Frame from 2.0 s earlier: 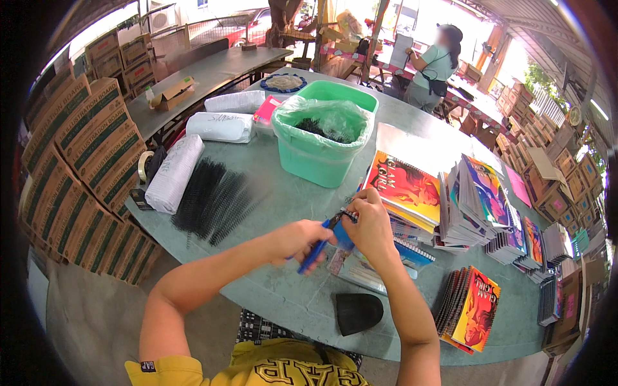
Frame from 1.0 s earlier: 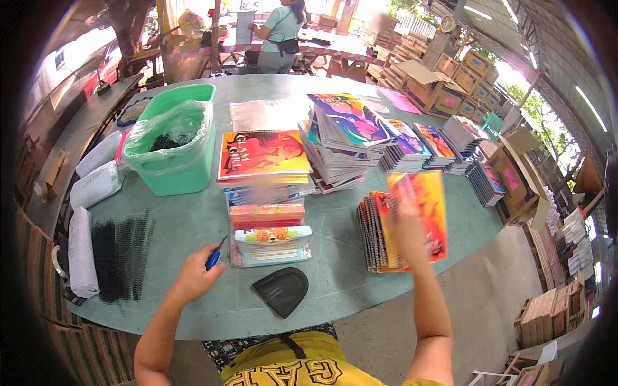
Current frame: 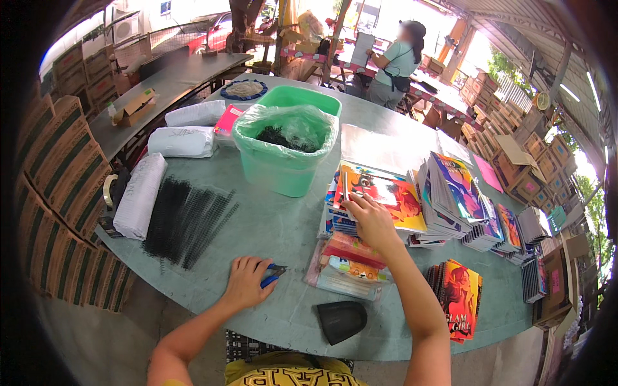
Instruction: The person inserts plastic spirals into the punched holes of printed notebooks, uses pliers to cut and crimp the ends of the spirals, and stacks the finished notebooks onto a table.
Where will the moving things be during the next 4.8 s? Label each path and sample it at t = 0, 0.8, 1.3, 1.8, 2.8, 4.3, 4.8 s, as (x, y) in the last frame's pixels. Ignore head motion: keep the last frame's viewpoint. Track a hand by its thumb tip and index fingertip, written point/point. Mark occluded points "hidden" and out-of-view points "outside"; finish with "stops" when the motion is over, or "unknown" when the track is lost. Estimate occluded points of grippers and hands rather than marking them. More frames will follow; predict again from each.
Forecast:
orange Glam Girl notebook with blue back: hidden (372, 245) (360, 252) (351, 245) (365, 251) stops
orange Glam Girl notebook with blue back: (382, 197) (379, 232) (368, 237) (363, 229) (381, 236) stops
black plastic spiral: hidden hidden hidden hidden (159, 214) (283, 237) (268, 246)
left hand: (274, 283)/(269, 263) (337, 247)/(334, 222) (257, 259)/(251, 237) (188, 247)/(184, 248) (151, 208)/(158, 199) (299, 239)/(296, 234) (286, 246)/(282, 242)
right hand: (360, 220)/(345, 200) (386, 280)/(393, 271) (417, 245)/(410, 245) (377, 224)/(376, 213) (375, 203)/(378, 201) (321, 246)/(338, 240) (450, 219)/(455, 197)

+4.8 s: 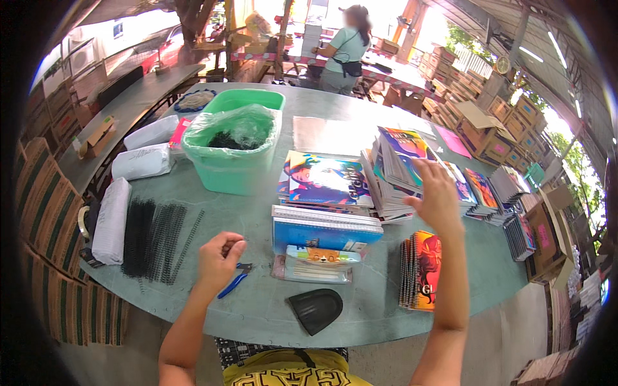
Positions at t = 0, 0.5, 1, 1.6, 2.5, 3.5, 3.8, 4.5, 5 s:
black rubber pad: (315, 310) (315, 310) (315, 310) (315, 310) (315, 310) (315, 310) (321, 310) (273, 245) (271, 229)
purple Glam Girl notebook: (408, 152) (439, 142) (418, 155) stops
black plastic spiral: (232, 246) (227, 251) (226, 251) (215, 256) (260, 237) (249, 226) (245, 226) (264, 228) (293, 232)
left hand: (247, 243)/(245, 240) (241, 248)/(240, 249) (237, 250)/(238, 249) (227, 254)/(228, 253) (276, 234)/(270, 237) (251, 230)/(247, 223) (307, 299)/(310, 283) (266, 242)/(273, 225) (273, 242)/(283, 232)
right hand: (411, 192)/(412, 169) (466, 150)/(464, 152) (432, 187)/(431, 176) (315, 258)/(305, 245) (286, 238)/(289, 228) (280, 226)/(284, 216) (279, 232)/(285, 222) (323, 236)/(327, 235) (326, 240)/(328, 237)

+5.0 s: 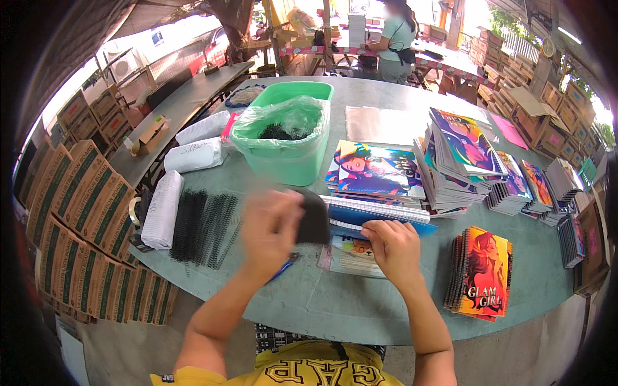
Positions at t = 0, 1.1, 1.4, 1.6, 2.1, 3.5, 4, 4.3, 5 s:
blue-handled cutting pliers: (283, 266) (283, 266) (283, 266) (283, 266) (283, 266) (294, 233) (295, 227) (293, 240) (276, 266)
black rubber pad: (309, 218) (357, 264) (379, 267) (374, 286) (357, 291) stops
orange Glam Girl notebook with blue back: (377, 230) (360, 227) (355, 230) (354, 230) (351, 235) (365, 232) (367, 228) (348, 225) (477, 229)
black plastic spiral: (333, 222) (336, 211) (335, 216) (340, 215) (339, 224) (357, 216) (367, 215) (466, 272) (466, 272)
left hand: (313, 232)/(322, 221) (360, 241)/(368, 230) (375, 236)/(381, 223) (382, 267)/(387, 255) (382, 241)/(385, 229) (299, 242)/(305, 231) (299, 241)/(299, 231) (301, 253)/(299, 232) (231, 248)/(228, 236)
right hand: (367, 231)/(370, 228) (400, 234)/(398, 227) (421, 227)/(396, 224) (400, 233)/(389, 233) (390, 244)/(391, 233) (315, 216)/(300, 208) (312, 216)/(318, 204) (302, 137)/(310, 103) (510, 260)/(512, 246)

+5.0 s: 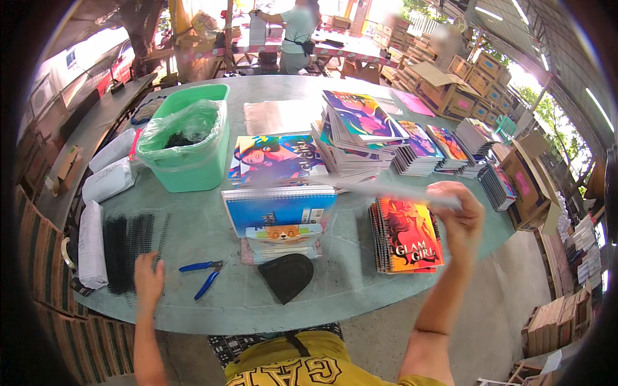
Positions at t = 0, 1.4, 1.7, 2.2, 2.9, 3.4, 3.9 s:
orange Glam Girl notebook with blue back: (386, 191) (411, 229) stops
orange Glam Girl notebook with blue back: (280, 211) (270, 220) (278, 234) (273, 224) (274, 215) stops
black plastic spiral: hidden (159, 244) (168, 233) (195, 277) (179, 221) (196, 228) (205, 227)
left hand: (160, 268)/(154, 257) (166, 238)/(163, 244) (173, 236)/(168, 233) (192, 274)/(194, 270) (192, 215)/(181, 212) (196, 216)/(194, 212) (210, 224)/(209, 220)
right hand: (428, 210)/(426, 197) (239, 223)/(230, 214) (243, 244)/(231, 238) (244, 236)/(233, 232) (223, 223)/(227, 204) (225, 225)/(226, 206) (224, 223)/(230, 213)

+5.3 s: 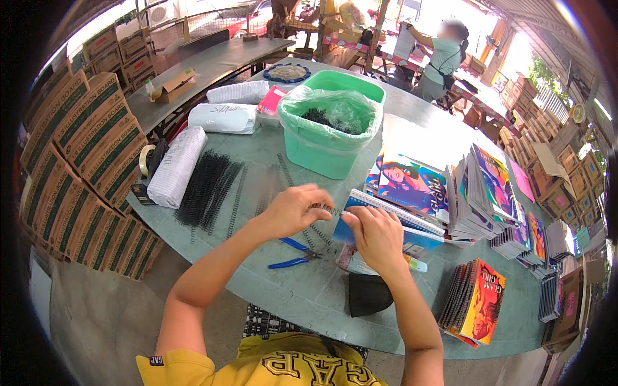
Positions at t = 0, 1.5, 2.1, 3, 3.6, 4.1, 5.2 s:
black rubber pad: (369, 294) (361, 235) (370, 223) (396, 256) (413, 239) (370, 306) (370, 306)
black plastic spiral: (321, 207) (356, 216) (383, 227) (396, 224) (397, 229) (395, 231) (371, 222)
left hand: (334, 214)/(332, 204) (336, 222)/(347, 207) (362, 226)/(371, 212) (390, 234)/(400, 222) (409, 238)/(420, 228) (400, 280)/(413, 266) (285, 259)/(297, 245)
right hand: (350, 219)/(355, 213) (397, 234)/(400, 231) (397, 240)/(399, 233) (421, 245)/(420, 240) (439, 244)/(415, 241) (416, 251)/(418, 242) (382, 243)/(386, 227)

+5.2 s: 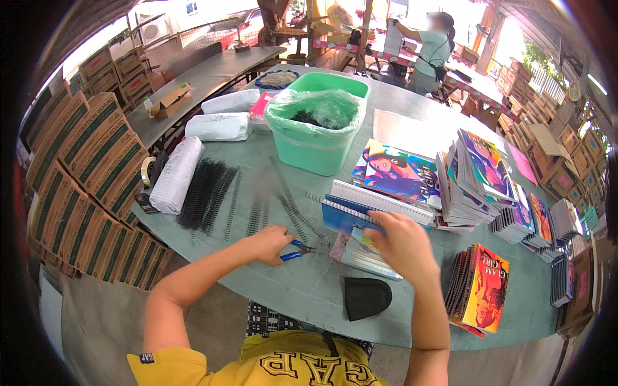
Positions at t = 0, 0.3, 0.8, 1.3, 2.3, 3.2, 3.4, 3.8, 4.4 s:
blue-handled cutting pliers: (295, 250) (306, 228) (313, 210) (311, 230) (267, 259) stops
orange Glam Girl notebook with blue back: (365, 221) (381, 223) (379, 227) (381, 230) (445, 205) (486, 290) stops
orange Glam Girl notebook with blue back: (383, 203) (383, 203) (383, 203) (383, 203) (383, 203) (381, 212) (381, 220) stops
black plastic spiral: (352, 208) (375, 206) (381, 218) (388, 223) (485, 218) (468, 284) stops
black plastic spiral: hidden hidden hidden hidden (295, 208) (302, 142) (304, 137) (313, 202) (331, 199)
left hand: (283, 256)/(294, 241) (305, 243)/(311, 225) (322, 221)/(308, 217) (323, 224)/(325, 227) (293, 236)/(306, 229) (310, 144)/(316, 127) (302, 152)/(306, 131) (315, 207)/(313, 198) (329, 205)/(326, 200)
right hand: (370, 231)/(374, 215) (341, 198)/(334, 183) (337, 205)/(325, 195) (337, 206)/(342, 196) (475, 243)/(485, 229) (355, 201)/(362, 183) (351, 214)/(349, 203) (331, 208)/(349, 205) (341, 209)/(346, 201)

